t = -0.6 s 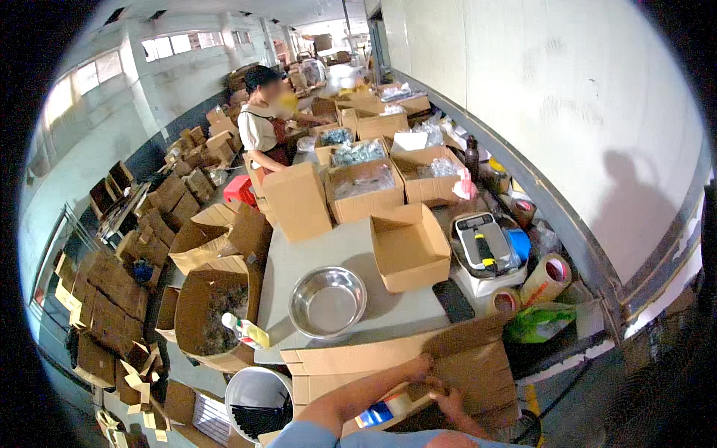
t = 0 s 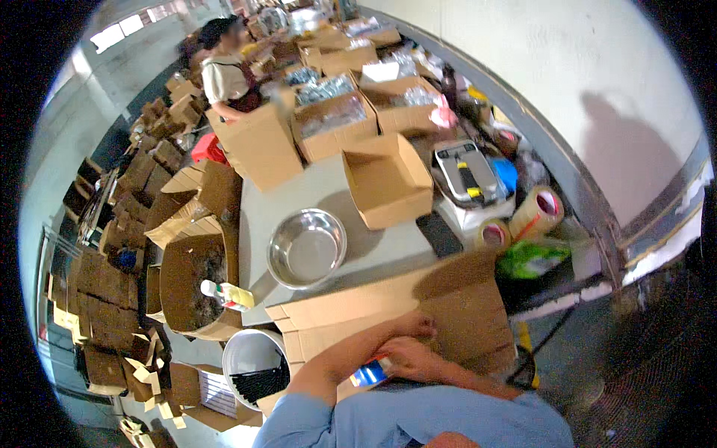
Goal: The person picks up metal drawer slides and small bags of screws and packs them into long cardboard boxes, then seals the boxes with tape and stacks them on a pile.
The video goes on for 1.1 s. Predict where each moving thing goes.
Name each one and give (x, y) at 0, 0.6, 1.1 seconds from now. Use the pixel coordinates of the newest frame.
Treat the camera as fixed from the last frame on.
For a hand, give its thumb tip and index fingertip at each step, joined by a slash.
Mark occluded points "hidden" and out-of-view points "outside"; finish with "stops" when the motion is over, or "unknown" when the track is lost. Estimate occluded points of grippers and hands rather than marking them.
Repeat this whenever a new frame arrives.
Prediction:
blue and orange tape dispenser: (374, 371) (464, 312) (463, 292)
long narrow cardboard box: (356, 384) (388, 367) (390, 377)
left hand: (434, 334)/(429, 328) (429, 324)/(423, 329) (445, 361)/(429, 341)
right hand: (391, 366)/(386, 347) (470, 309)/(476, 299) (455, 305)/(470, 297)

